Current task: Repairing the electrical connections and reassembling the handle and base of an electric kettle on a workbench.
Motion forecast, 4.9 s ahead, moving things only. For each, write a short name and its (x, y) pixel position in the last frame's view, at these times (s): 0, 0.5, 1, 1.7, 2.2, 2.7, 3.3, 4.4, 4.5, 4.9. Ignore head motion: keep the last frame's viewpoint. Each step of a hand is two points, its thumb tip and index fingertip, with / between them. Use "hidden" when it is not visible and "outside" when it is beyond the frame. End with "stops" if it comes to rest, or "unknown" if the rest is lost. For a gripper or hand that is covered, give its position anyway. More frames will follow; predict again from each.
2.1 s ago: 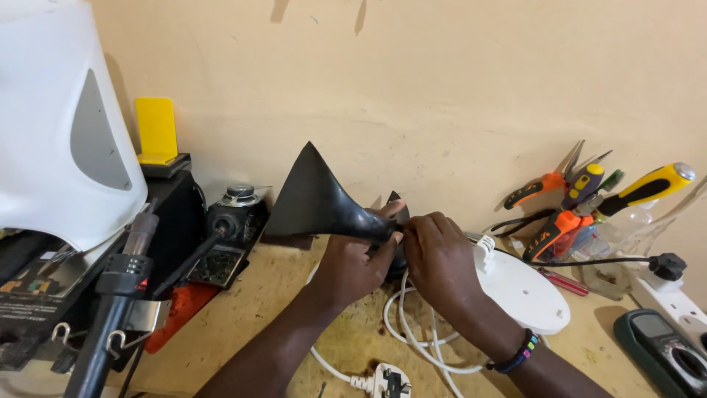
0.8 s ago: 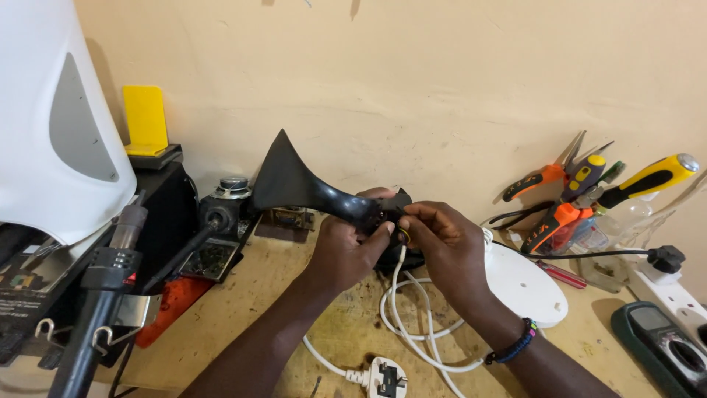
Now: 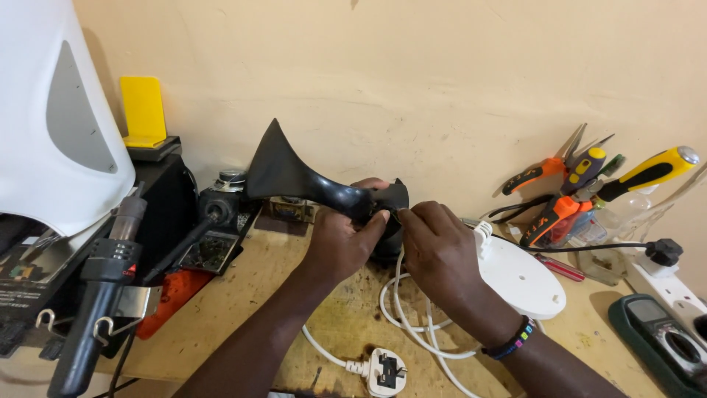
black plastic kettle handle cover: (320, 189) (330, 188) (320, 181) (311, 178) (318, 180) (309, 179) (317, 182) (332, 183) (336, 171) (370, 156)
white power cord with plug: (401, 316) (398, 314) (394, 313) (398, 312) (403, 311) (403, 310) (432, 303) (425, 303) (428, 302) (433, 308)
left hand: (384, 216)/(385, 188) (385, 220)/(391, 190) (380, 214)/(383, 184) (371, 200)/(372, 168) (377, 205)/(382, 175) (370, 201)/(367, 170) (378, 210)/(378, 180) (386, 218)/(385, 182) (389, 220)/(390, 184) (375, 203)/(384, 180)
right hand: (409, 219)/(398, 215) (403, 223)/(393, 221) (404, 220)/(398, 215) (402, 223)/(398, 213) (397, 217)/(392, 215) (386, 240)/(398, 201) (405, 217)/(395, 208) (408, 222)/(407, 216) (409, 224)/(408, 217) (411, 218)/(407, 213)

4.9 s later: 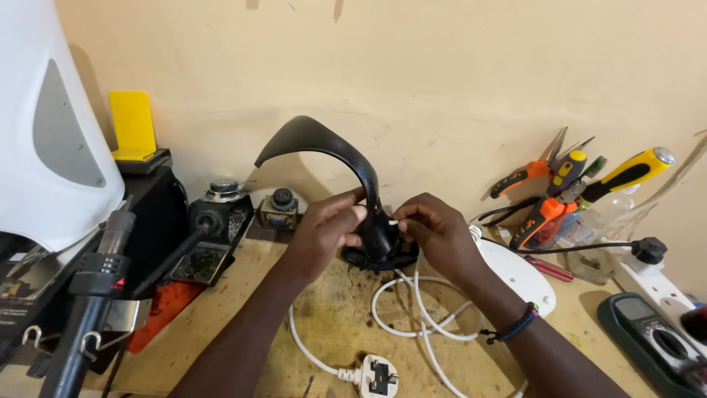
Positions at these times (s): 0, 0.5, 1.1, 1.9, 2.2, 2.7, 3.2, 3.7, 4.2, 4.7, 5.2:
black plastic kettle handle cover: (356, 164) (384, 209) (434, 227) (522, 195) (481, 195) (462, 283) stops
white power cord with plug: (424, 312) (414, 314) (406, 310) (422, 321) (397, 308) (387, 312) (379, 306) (369, 304) (368, 313) (367, 326) (367, 323)
left hand: (363, 209)/(372, 187) (362, 235)/(379, 207) (366, 203)/(374, 194) (211, 158)/(216, 156) (336, 179)/(341, 177) (329, 177)/(352, 185) (339, 185)/(347, 178) (340, 196)/(347, 193) (349, 195)/(350, 199) (356, 210)/(360, 196) (347, 205)/(351, 197)
right hand: (400, 224)/(396, 218) (380, 246)/(382, 211) (380, 242)/(387, 196) (488, 243)/(455, 199) (485, 233)/(468, 216) (407, 245)/(402, 225) (348, 202)/(351, 194) (365, 191)/(358, 187) (362, 202)/(358, 201) (361, 211)/(358, 217) (361, 217)/(351, 215)

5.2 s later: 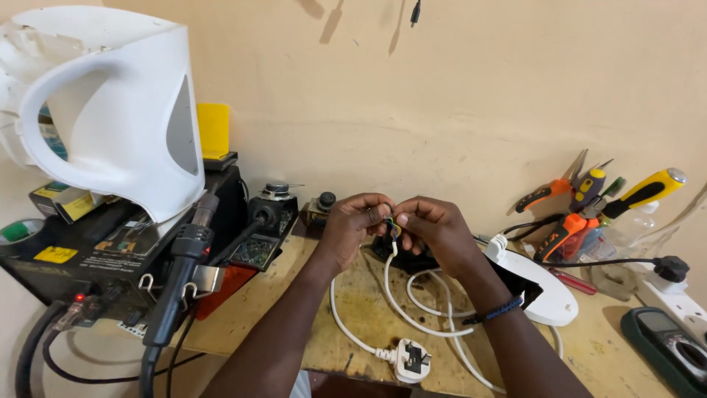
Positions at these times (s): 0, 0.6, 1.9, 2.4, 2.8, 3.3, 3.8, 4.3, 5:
white power cord with plug: (402, 314) (404, 311) (412, 302) (412, 303) (409, 303) (410, 307) (415, 308) (420, 299) (437, 292)
left hand: (388, 208)/(391, 203) (364, 182)/(393, 194) (382, 201)/(391, 200) (387, 200)/(395, 198) (391, 204)/(399, 205) (390, 202)/(399, 206) (395, 207)/(399, 208) (416, 203)/(420, 200) (425, 211)/(417, 199)
right hand: (402, 218)/(392, 216) (406, 210)/(401, 215) (413, 200)/(408, 207) (393, 212)/(397, 199) (404, 204)/(403, 205) (411, 211)/(409, 214) (408, 202)/(408, 191) (420, 193)/(416, 190) (426, 198)/(417, 191)

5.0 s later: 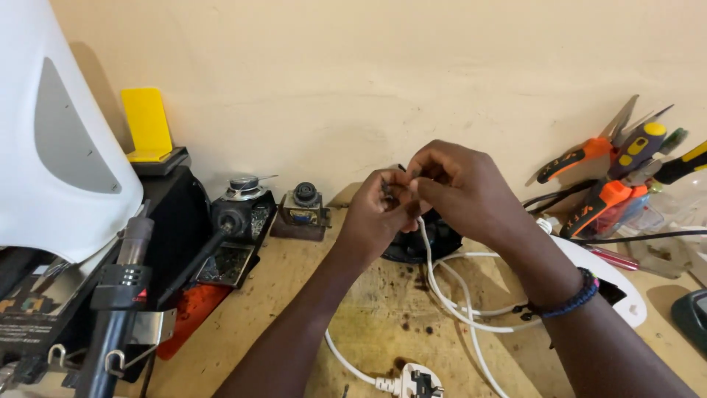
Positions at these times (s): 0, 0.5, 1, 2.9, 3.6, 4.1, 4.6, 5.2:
white power cord with plug: (444, 303) (401, 216) (443, 274) hidden (505, 288) (544, 288) (518, 289) (496, 303)
white kettle body: (50, 138) (50, 138) (50, 138) outside (397, 215) (420, 270) (395, 246) (389, 234)
left hand: (423, 199)/(414, 182) (392, 192)/(392, 184) (395, 193)/(397, 192) (376, 215)/(352, 215) (376, 190)/(389, 197) (373, 192)/(377, 207) (368, 173)/(379, 191) (289, 129)/(336, 136)
right hand: (424, 185)/(411, 176) (398, 272)/(393, 258) outside/(348, 381) (38, 92)/outside (460, 185)/(442, 152) (489, 249)/(486, 276) (454, 189)/(441, 205) (414, 178)/(399, 162)

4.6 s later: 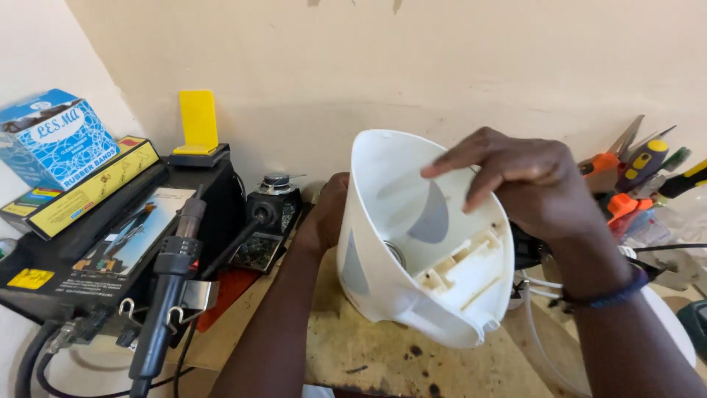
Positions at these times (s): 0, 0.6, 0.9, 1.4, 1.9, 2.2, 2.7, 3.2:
white power cord with plug: (532, 287) (511, 302) (494, 276) (486, 271) (483, 300) (470, 301) (461, 302) (466, 299)
white kettle body: (422, 241) (410, 235) (386, 233) (346, 186) (364, 178) (385, 179) (361, 177) (341, 175)
left hand: (395, 177)/(404, 194) (328, 134)/(367, 143) (307, 133)/(348, 120) (272, 139)/(285, 120) (270, 130)/(294, 129) (346, 144)/(345, 132) (452, 172)/(431, 154) (420, 163)/(394, 127)
right hand: (479, 191)/(468, 204) (436, 185)/(423, 169) (433, 195)/(421, 188) (451, 204)/(442, 206) (443, 201)/(430, 202) (432, 212)/(418, 206) (425, 223)/(410, 212) (435, 207)/(422, 204)

